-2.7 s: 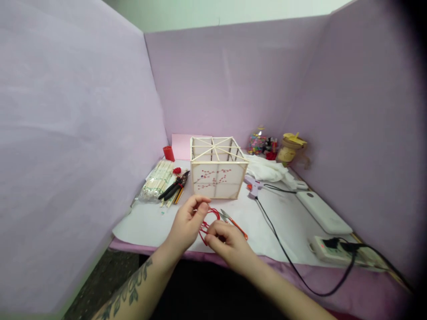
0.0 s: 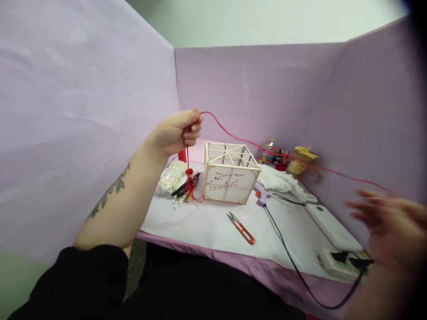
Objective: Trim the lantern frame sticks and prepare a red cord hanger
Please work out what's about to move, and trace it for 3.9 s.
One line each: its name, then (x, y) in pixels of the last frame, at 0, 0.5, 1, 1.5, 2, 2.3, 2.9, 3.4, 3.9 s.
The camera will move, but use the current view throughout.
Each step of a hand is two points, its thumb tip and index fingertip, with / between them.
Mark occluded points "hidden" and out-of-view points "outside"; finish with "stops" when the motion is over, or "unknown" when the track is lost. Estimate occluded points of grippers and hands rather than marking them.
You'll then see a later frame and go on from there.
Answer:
red cord: (230, 135) (255, 188) (265, 210) (247, 208) (245, 210) (268, 204) (249, 215) (317, 203) (244, 221)
left hand: (204, 111)/(200, 125) (238, 172)/(230, 179) (233, 177)/(226, 183) (216, 187)/(230, 207) (233, 199)/(231, 206) (226, 196)/(225, 197) (228, 202)/(229, 205) (192, 196)/(189, 200) (249, 206)/(251, 204)

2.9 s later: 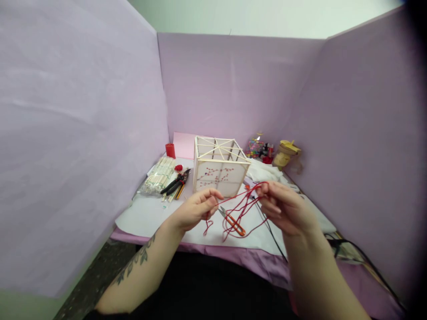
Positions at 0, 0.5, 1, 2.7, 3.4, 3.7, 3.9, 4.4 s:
red cord: (240, 210) (303, 194) (236, 217) (266, 229) (271, 226) (266, 207) (252, 216) (243, 192)
left hand: (219, 199)/(220, 201) (181, 194)/(179, 198) (240, 201)/(241, 199) (165, 193)/(158, 196) (263, 231)/(258, 227) (251, 199)/(247, 205) (245, 181)/(239, 189) (242, 173)/(236, 178)
right hand: (268, 186)/(265, 192) (342, 172)/(339, 177) (253, 193)/(251, 203) (356, 191)/(356, 196) (358, 197)/(357, 198) (318, 200)/(312, 201) (345, 200)/(337, 198) (257, 190)/(254, 197)

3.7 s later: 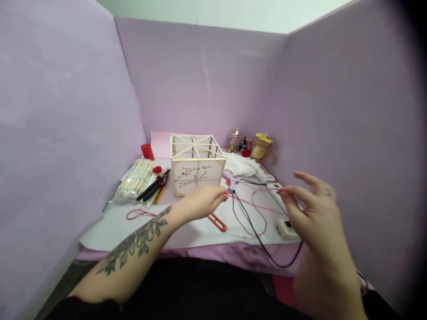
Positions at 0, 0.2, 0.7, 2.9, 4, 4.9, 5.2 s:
red cord: (240, 204) (223, 218) (212, 194) (209, 218) (190, 223) (167, 200) (165, 200)
left hand: (226, 197)/(224, 204) (216, 181)/(212, 190) (207, 175)/(204, 180) (144, 191)/(149, 187) (191, 209)/(193, 210) (146, 190)/(145, 189) (142, 190)/(141, 188)
right hand: (284, 192)/(280, 194) (302, 192)/(295, 191) (226, 190)/(223, 198) (264, 212)/(259, 214) (215, 208)/(212, 214) (220, 207)/(217, 215) (220, 208)/(217, 215)

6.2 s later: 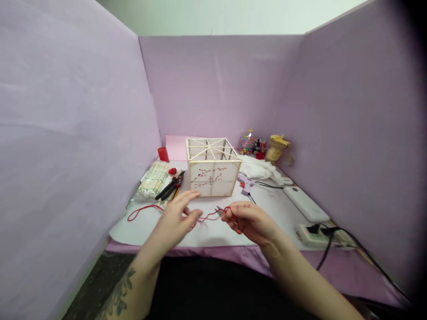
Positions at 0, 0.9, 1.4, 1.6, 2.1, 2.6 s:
red cord: (202, 219) (169, 214) (170, 213) (170, 213) (170, 213) (208, 205)
left hand: (199, 210)/(201, 195) (209, 205)/(207, 213) (211, 210)/(212, 218) (212, 210)/(213, 217) (212, 211)/(212, 218) (205, 206)/(207, 212)
right hand: (230, 211)/(227, 216) (230, 210)/(228, 207) (220, 210)/(222, 216) (222, 207)/(224, 213) (226, 215)/(224, 199) (251, 191)/(248, 197)

